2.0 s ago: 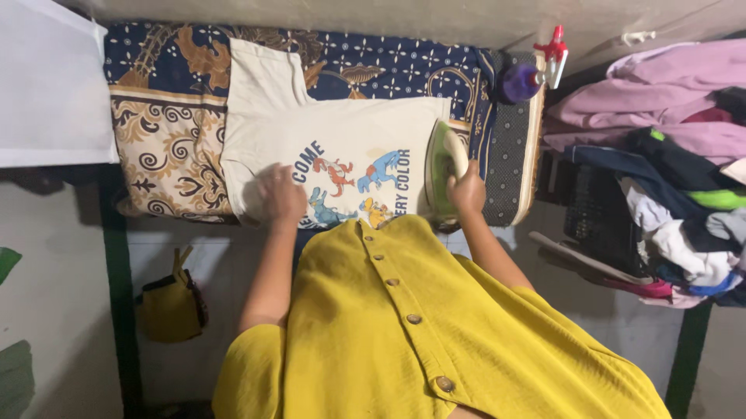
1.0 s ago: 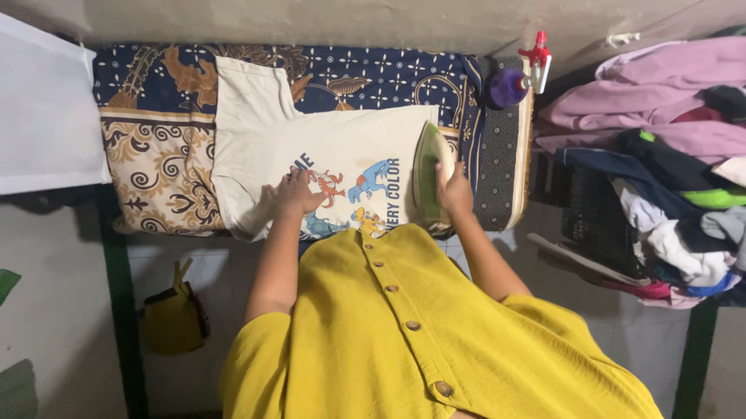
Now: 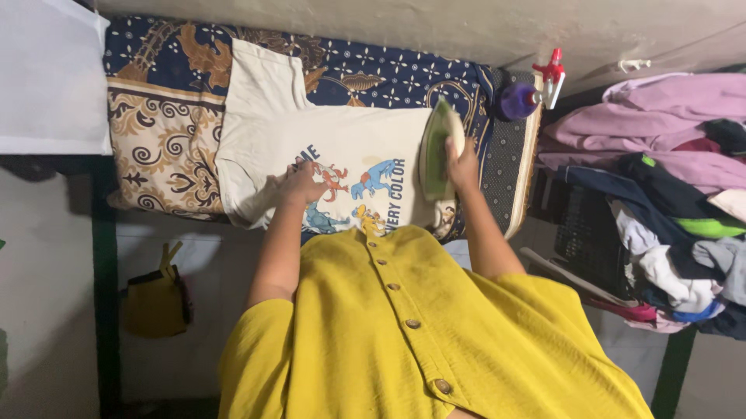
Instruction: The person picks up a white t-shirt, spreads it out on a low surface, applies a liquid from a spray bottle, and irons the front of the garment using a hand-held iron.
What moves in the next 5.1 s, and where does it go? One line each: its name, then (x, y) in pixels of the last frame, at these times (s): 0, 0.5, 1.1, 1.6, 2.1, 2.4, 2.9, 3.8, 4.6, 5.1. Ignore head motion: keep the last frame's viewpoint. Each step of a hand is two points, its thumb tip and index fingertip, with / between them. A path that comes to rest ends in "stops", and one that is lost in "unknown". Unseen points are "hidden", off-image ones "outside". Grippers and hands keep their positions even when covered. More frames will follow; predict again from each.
white dinosaur-print t-shirt: (330, 163) (330, 163) (330, 163) (330, 163) (330, 163) (330, 163) (330, 163) (336, 164) (332, 131) (325, 134)
green and cream iron: (441, 149) (447, 136) (443, 140) (444, 137) (441, 150) (436, 164) (469, 148) (488, 154) stops
left hand: (329, 186)/(310, 162) (327, 184)/(312, 161) (322, 185)/(308, 159) (321, 187)/(310, 160) (320, 188)/(311, 161) (319, 189)/(311, 163) (293, 183)/(281, 161) (272, 229)/(263, 217) (262, 165)/(255, 166) (215, 154)/(223, 150)
right hand: (450, 138)/(456, 143) (456, 122)/(466, 129) (452, 129)/(460, 134) (453, 129)/(462, 133) (450, 139)/(461, 139) (445, 158)/(455, 155) (477, 137)/(491, 138) (413, 221)/(414, 224) (423, 174)/(428, 177) (420, 169)/(420, 180)

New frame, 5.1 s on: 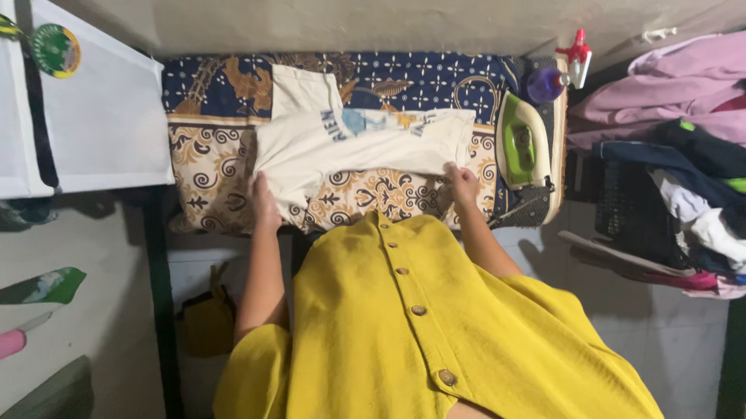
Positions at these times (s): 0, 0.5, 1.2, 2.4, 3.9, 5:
white dinosaur-print t-shirt: (356, 140) (359, 165) (357, 2) (363, 126) stops
green and cream iron: (522, 140) (522, 140) (522, 140) (522, 140) (475, 141) (472, 124)
left hand: (261, 171)/(266, 167) (236, 176)/(259, 168) (179, 21)/outside (297, 212)/(282, 209) (311, 182)/(300, 155) (417, 101)/(423, 92)
right hand: (451, 161)/(452, 172) (555, 131)/(569, 131) (641, 35)/(652, 27) (459, 183)/(465, 183) (475, 151)/(489, 153) (462, 147)/(476, 146)

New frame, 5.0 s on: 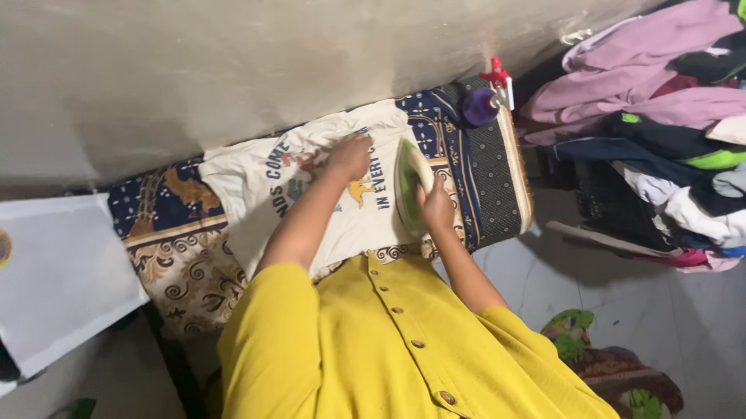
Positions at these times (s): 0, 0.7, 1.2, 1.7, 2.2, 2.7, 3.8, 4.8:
white dinosaur-print t-shirt: (315, 186) (315, 186) (315, 186) (315, 186) (332, 194) (326, 183) (325, 191) (325, 191)
green and cream iron: (414, 184) (396, 152) (391, 163) (423, 189) (459, 195) stops
purple spray bottle with red nozzle: (483, 105) (483, 105) (483, 105) (483, 105) (483, 105) (495, 91) (416, 230) (505, 104)
left hand: (365, 155)/(369, 144) (350, 162)/(360, 136) (281, 265)/(267, 243) (286, 270)/(267, 247) (280, 284)/(253, 270) (279, 287)/(277, 292) (291, 318)/(293, 315) (252, 316)/(244, 317)
right hand: (420, 189)/(434, 184) (405, 163)/(420, 159) (399, 165)/(413, 158) (432, 177)/(447, 174) (485, 145)/(513, 136) (514, 75)/(521, 78) (380, 228)/(379, 217) (519, 86)/(526, 84)

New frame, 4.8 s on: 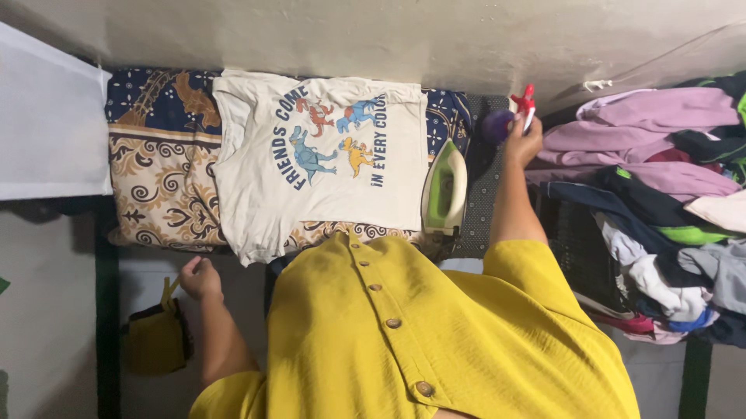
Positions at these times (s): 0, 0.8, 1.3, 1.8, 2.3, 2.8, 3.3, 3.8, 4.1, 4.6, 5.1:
green and cream iron: (445, 189) (430, 182) (282, 181) (266, 150) (254, 148) (248, 159) (248, 173) (262, 196) (234, 182) (234, 195) (233, 200)
purple spray bottle with red nozzle: (502, 126) (483, 116) stops
left hand: (205, 254)/(196, 253) (212, 188)/(205, 182) (249, 110)/(237, 104) (229, 88)/(222, 95) (233, 93)/(229, 95) (231, 168)/(219, 162) (224, 171)/(212, 169) (222, 179)/(219, 183) (216, 178)/(213, 182) (221, 183)/(215, 179) (230, 211)/(228, 216)
right hand: (519, 111)/(525, 112) (439, 181)/(453, 174) (302, 197)/(316, 188) (288, 169)/(303, 162) (279, 163)/(293, 157) (271, 172)/(284, 163) (273, 181)/(287, 173) (293, 198)/(303, 182) (268, 178)/(272, 168) (264, 192)/(268, 182) (255, 207)/(265, 190)

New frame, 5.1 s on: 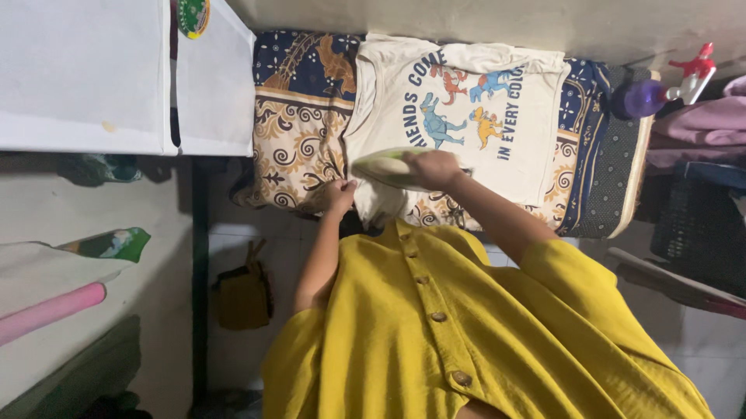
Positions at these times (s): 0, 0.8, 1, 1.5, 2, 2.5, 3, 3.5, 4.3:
white dinosaur-print t-shirt: (452, 120) (454, 128) (455, 128) (452, 133) (456, 131) (458, 134) (461, 134) (462, 131) (468, 128)
green and cream iron: (396, 169) (429, 177) (488, 184) (467, 187) (470, 191) (471, 198) (490, 200) (519, 205) (548, 211)
left hand: (358, 179)/(354, 184) (355, 161)/(347, 169) (351, 161)/(342, 166) (341, 158)/(334, 162) (336, 160)/(332, 160) (337, 158)/(336, 158) (339, 158)/(336, 157) (339, 156)/(335, 154) (357, 153)/(346, 142)
right hand: (398, 177)/(405, 162) (449, 186)/(447, 174) (495, 197)/(503, 184) (479, 196)/(482, 183) (482, 208)/(474, 191) (481, 211)/(478, 196) (495, 215)/(493, 198) (528, 219)/(531, 205) (553, 222)/(565, 214)

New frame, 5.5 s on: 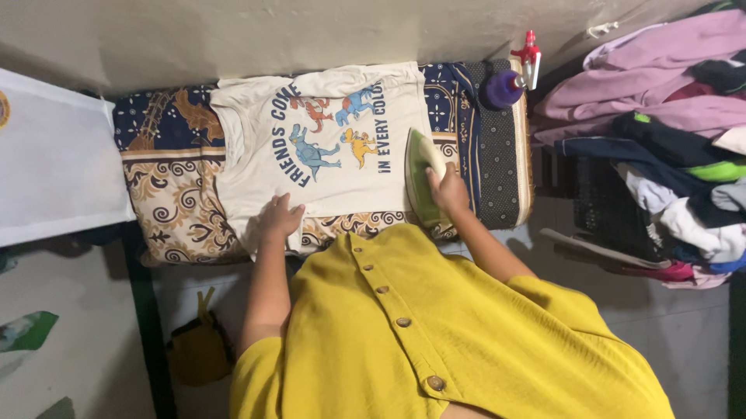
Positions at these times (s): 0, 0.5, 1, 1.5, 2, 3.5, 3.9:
white dinosaur-print t-shirt: (321, 145) (321, 145) (321, 145) (321, 145) (321, 145) (324, 141) (328, 130)
green and cream iron: (427, 177) (419, 162) (414, 145) (430, 146) (432, 148) (483, 154) (483, 154)
left hand: (303, 206)/(286, 192) (301, 205)/(285, 189) (300, 211)/(285, 194) (299, 211)/(283, 192) (297, 212)/(282, 191) (250, 209)/(228, 215) (217, 173)/(213, 173)
right hand: (429, 170)/(445, 170) (422, 157)/(438, 159) (419, 143)/(435, 139) (435, 142)/(452, 139) (437, 142)/(453, 141) (430, 187)/(446, 181) (440, 149)/(436, 152)

